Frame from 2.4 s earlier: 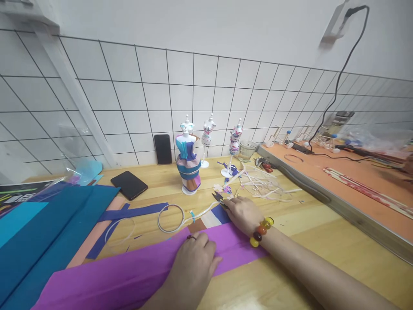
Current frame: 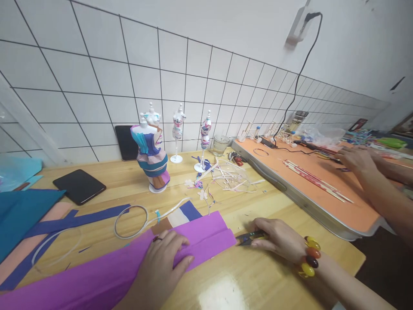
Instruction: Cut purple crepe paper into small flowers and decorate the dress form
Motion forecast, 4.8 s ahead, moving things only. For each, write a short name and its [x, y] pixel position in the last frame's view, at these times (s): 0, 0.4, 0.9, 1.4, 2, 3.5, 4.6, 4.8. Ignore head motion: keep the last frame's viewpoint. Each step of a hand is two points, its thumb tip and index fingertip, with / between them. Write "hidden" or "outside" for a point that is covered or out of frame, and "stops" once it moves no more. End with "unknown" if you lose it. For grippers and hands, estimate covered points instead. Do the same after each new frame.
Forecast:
purple crepe paper sheet: [123, 271] [101, 286] [101, 286] [101, 286] [101, 286] [118, 271] stops
yellow and black thread snips: [250, 237] [229, 249] [195, 250] [193, 253] [209, 242] [250, 238] [246, 242] [246, 242]
left hand: [187, 255]/[188, 251] [197, 264]/[202, 264] [185, 253]/[194, 252] [181, 247]/[189, 248] [150, 216]/[152, 212] [186, 286]/[201, 260] stops
right hand: [249, 243]/[252, 237] [230, 259]/[225, 252] [198, 258]/[198, 261] [194, 262]/[196, 263] [210, 252]/[208, 241] [250, 241]/[253, 240] [242, 251]/[244, 240] [242, 249]/[245, 241]

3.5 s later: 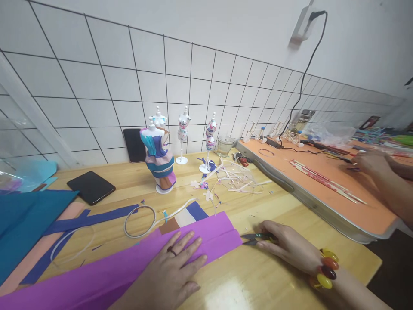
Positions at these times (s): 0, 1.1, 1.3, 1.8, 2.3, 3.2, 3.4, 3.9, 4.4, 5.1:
yellow and black thread snips: [257, 239] [253, 243] [253, 242] [254, 242] [249, 243] [244, 246] [244, 246] [242, 247] [240, 248] [237, 249]
right hand: [257, 241]/[260, 241] [250, 251]/[251, 241] [249, 250]/[253, 242] [251, 250]/[254, 243] [243, 251]/[248, 243] [239, 254]/[242, 244] [240, 254]/[243, 245] [238, 257]/[243, 246] [234, 255]/[241, 245] [232, 259]/[239, 248]

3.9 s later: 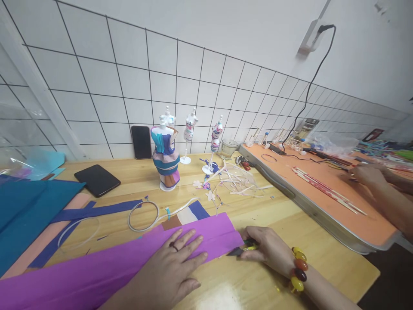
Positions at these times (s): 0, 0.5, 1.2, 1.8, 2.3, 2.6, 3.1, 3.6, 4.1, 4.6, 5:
yellow and black thread snips: [242, 248] [240, 249] [237, 250] [236, 250] [235, 251] [233, 251] [232, 251] [229, 253] [229, 251] [224, 254] [224, 253]
right hand: [238, 258]/[242, 248] [234, 255]/[241, 247] [232, 259]/[238, 249] [232, 258]/[238, 249] [230, 260]/[239, 250] [228, 262]/[234, 248] [226, 261]/[234, 249] [223, 265]/[231, 252] [223, 262]/[231, 253] [218, 267]/[227, 253] [219, 266]/[228, 255]

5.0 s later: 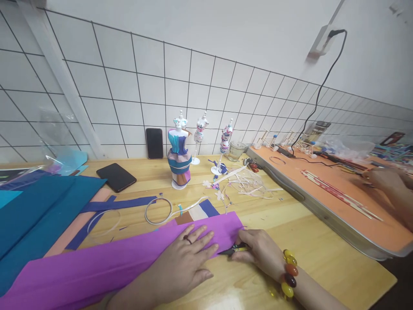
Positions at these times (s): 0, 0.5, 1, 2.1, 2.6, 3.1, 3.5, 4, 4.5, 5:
yellow and black thread snips: [234, 249] [232, 252] [229, 251] [225, 252] [226, 253] [221, 255] [221, 254] [220, 254] [215, 255] [216, 256]
left hand: [212, 277]/[221, 249] [217, 297]/[221, 245] [219, 308]/[221, 244] [216, 306]/[218, 240] [199, 251]/[202, 227] [194, 257]/[200, 232] [195, 260]/[200, 231] [196, 260]/[200, 231] [196, 261]/[200, 232] [196, 257]/[199, 232]
right hand: [230, 259]/[237, 251] [226, 263]/[235, 251] [225, 262]/[232, 252] [220, 261]/[231, 255] [219, 264]/[230, 255] [215, 266]/[225, 255] [213, 263]/[226, 255] [212, 266]/[225, 257] [208, 266]/[219, 255] [209, 268]/[222, 258]

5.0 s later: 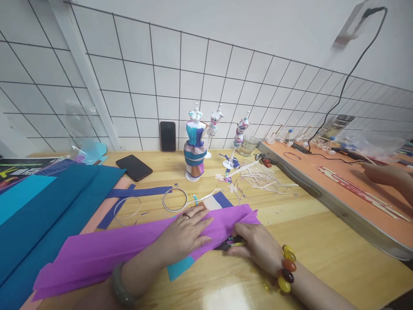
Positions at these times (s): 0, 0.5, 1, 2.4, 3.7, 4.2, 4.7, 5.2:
yellow and black thread snips: [230, 243] [226, 244] [226, 245] [222, 247] [215, 248] [210, 249] [209, 249] [206, 251]
left hand: [212, 243]/[214, 221] [212, 242]/[214, 220] [212, 243]/[214, 221] [212, 242]/[215, 221] [200, 241]/[205, 212] [201, 242]/[204, 212] stops
right hand: [224, 253]/[236, 246] [220, 253]/[230, 245] [221, 254]/[230, 245] [216, 255]/[225, 248] [211, 256]/[219, 248] [204, 258]/[214, 248] [204, 259]/[217, 251] [201, 262]/[214, 250]

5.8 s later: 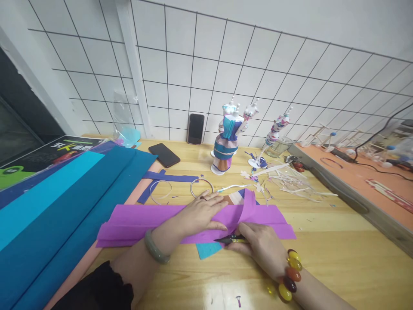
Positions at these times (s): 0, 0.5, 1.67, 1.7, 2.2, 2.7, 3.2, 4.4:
purple crepe paper sheet: [190, 225] [190, 224] [190, 223] [190, 223] [197, 224] [197, 223] [200, 225] [221, 227]
yellow and black thread snips: [231, 239] [226, 240] [220, 241] [221, 241] [221, 241] [223, 242] [224, 242] [310, 219]
left hand: [229, 231]/[231, 204] [229, 231]/[230, 204] [228, 230]/[230, 204] [228, 230]/[231, 204] [229, 229]/[230, 207] [218, 229]/[221, 206] [182, 221]/[185, 205] [195, 224]/[200, 215]
right hand: [228, 247]/[238, 243] [220, 248]/[232, 242] [214, 250]/[225, 241] [214, 249]/[225, 241] [219, 247]/[227, 242] [219, 248]/[231, 246] [218, 251]/[231, 247] [304, 213]/[305, 227]

